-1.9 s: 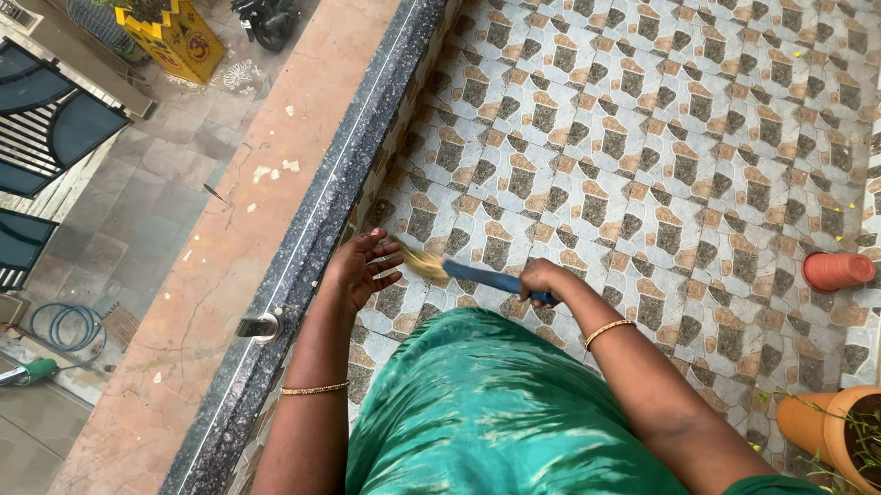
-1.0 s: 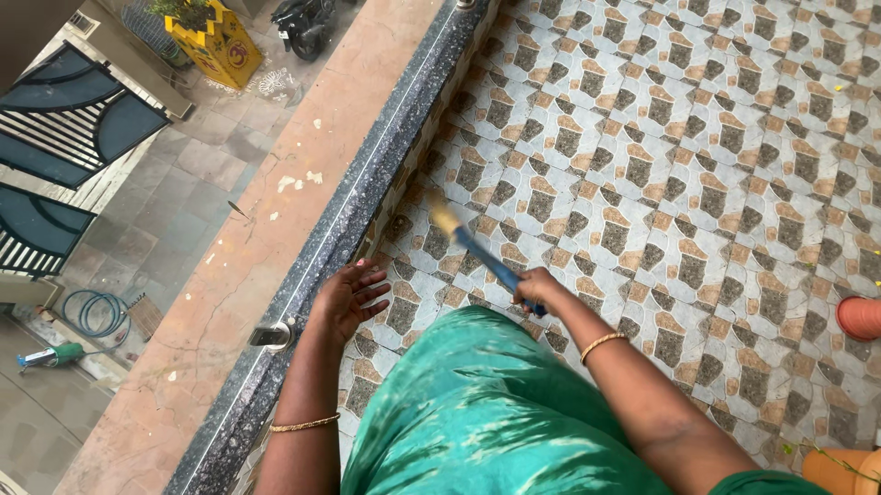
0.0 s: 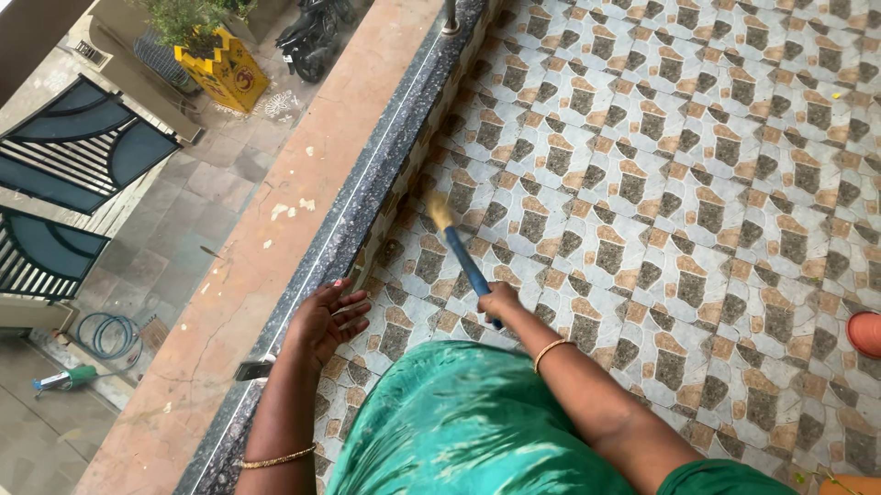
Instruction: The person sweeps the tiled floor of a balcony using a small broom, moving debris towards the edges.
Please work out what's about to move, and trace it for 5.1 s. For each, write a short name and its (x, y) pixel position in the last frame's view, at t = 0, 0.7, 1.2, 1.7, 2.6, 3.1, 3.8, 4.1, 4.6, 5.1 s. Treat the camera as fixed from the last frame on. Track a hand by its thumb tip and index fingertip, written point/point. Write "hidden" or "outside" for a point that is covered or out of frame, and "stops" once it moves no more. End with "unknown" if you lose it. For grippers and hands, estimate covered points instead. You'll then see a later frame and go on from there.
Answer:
small straw broom with blue handle: (458, 247) (483, 228) (529, 240) (559, 259) (741, 429) (599, 274) (616, 314) (547, 196) (620, 307) (640, 242)
left hand: (336, 283)/(349, 282) (400, 222)/(407, 223) (453, 211)/(459, 216) (489, 203)/(497, 211) (580, 239)/(584, 245) (604, 291)/(590, 294) (575, 317)/(561, 312) (539, 248)/(526, 247) (578, 304)/(563, 301) (598, 273)/(586, 265)
right hand: (480, 304)/(482, 298) (488, 285)/(491, 282) (549, 301)/(553, 291) (595, 320)/(598, 313) (687, 429)/(690, 438) (591, 347)/(590, 344) (733, 304)/(727, 294) (763, 327)/(761, 318) (801, 333)/(798, 324) (846, 366)/(846, 360)

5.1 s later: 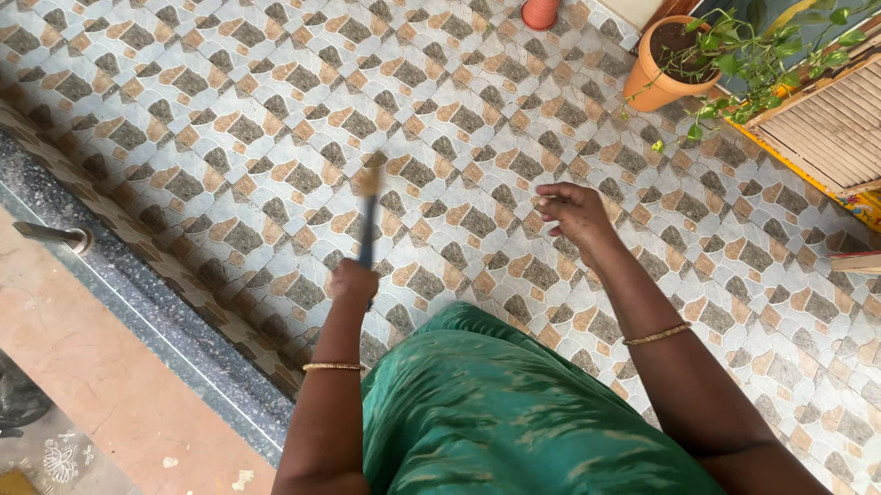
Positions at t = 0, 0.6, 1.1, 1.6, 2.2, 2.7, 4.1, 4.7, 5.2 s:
small straw broom with blue handle: (369, 217) (336, 201) (420, 204) (423, 136) (351, 118) (523, 121) (515, 183) (525, 171) (585, 146)
left hand: (369, 273)/(357, 273) (358, 253)/(345, 253) (414, 238)/(388, 231) (413, 178)/(397, 183) (380, 165)/(373, 176) (485, 147)/(487, 155) (461, 133)/(448, 141) (437, 123)/(428, 133) (441, 106)/(432, 118)
right hand: (541, 203)/(538, 194) (546, 164)/(548, 146) (553, 122)/(559, 111) (541, 108)/(549, 100) (518, 134)/(525, 128) (547, 147)/(545, 158) (546, 224)/(552, 232) (535, 207)/(541, 209) (566, 185)/(572, 189)

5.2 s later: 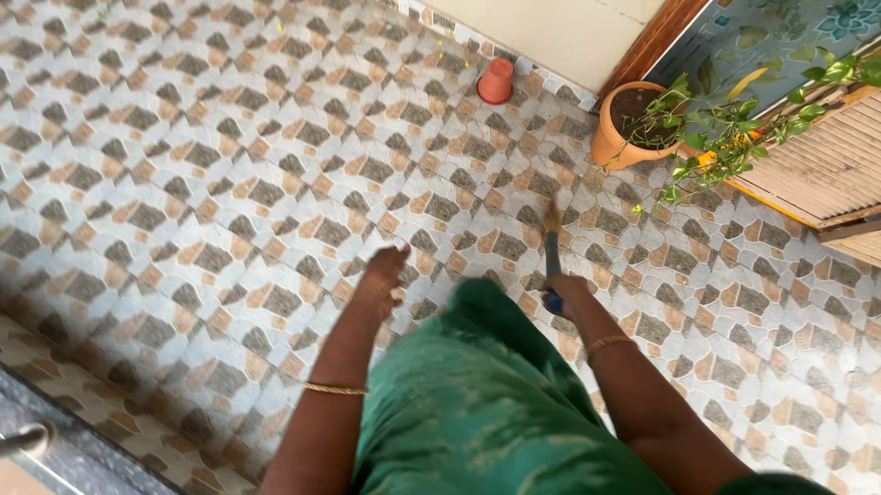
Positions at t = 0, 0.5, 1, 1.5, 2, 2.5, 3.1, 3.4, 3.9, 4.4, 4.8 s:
small straw broom with blue handle: (552, 247) (501, 211) (535, 236) (617, 179) (557, 171) (449, 219) (530, 221) (553, 166) (530, 160) (570, 184) (549, 123)
left hand: (409, 247)/(399, 251) (447, 222)/(429, 223) (456, 199)/(434, 203) (448, 204)/(427, 210) (435, 207)/(415, 214) (436, 208)/(422, 213) (449, 201)/(427, 207) (446, 189)/(425, 194) (450, 159)/(429, 169) (438, 158)/(420, 170) (446, 122)/(433, 138)
right hand: (540, 288)/(545, 289) (536, 260)/(538, 261) (557, 256)/(569, 262) (611, 213)/(619, 219) (581, 222)/(583, 223) (522, 250)/(521, 244) (564, 249)/(570, 255) (583, 222)/(590, 210) (579, 212)/(582, 203) (575, 219)/(584, 222) (585, 188)/(592, 176)

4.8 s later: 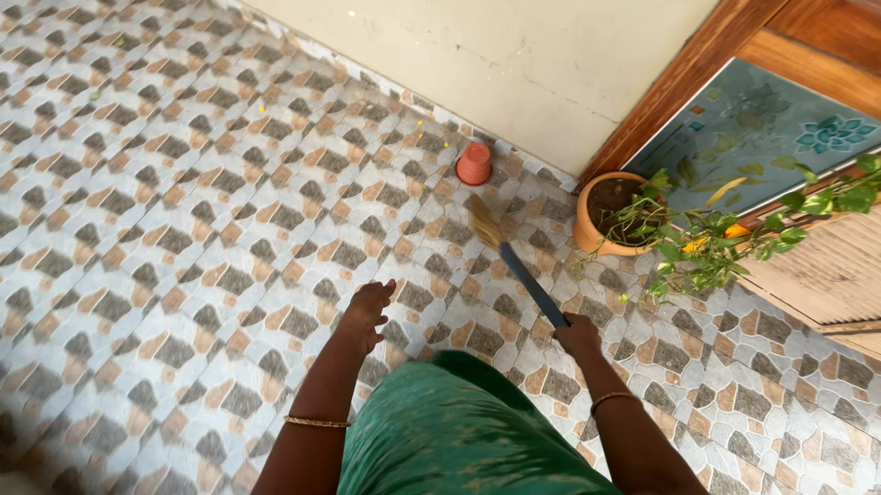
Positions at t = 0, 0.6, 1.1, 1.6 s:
small straw broom with blue handle: (513, 261) (531, 254) (557, 245) (525, 229)
left hand: (394, 288)/(385, 293) (396, 258)/(394, 269) (390, 288)/(385, 297) (376, 304)/(371, 314)
right hand: (551, 334)/(560, 319) (553, 311)/(561, 302) (585, 292)/(590, 286) (564, 272)/(565, 274)

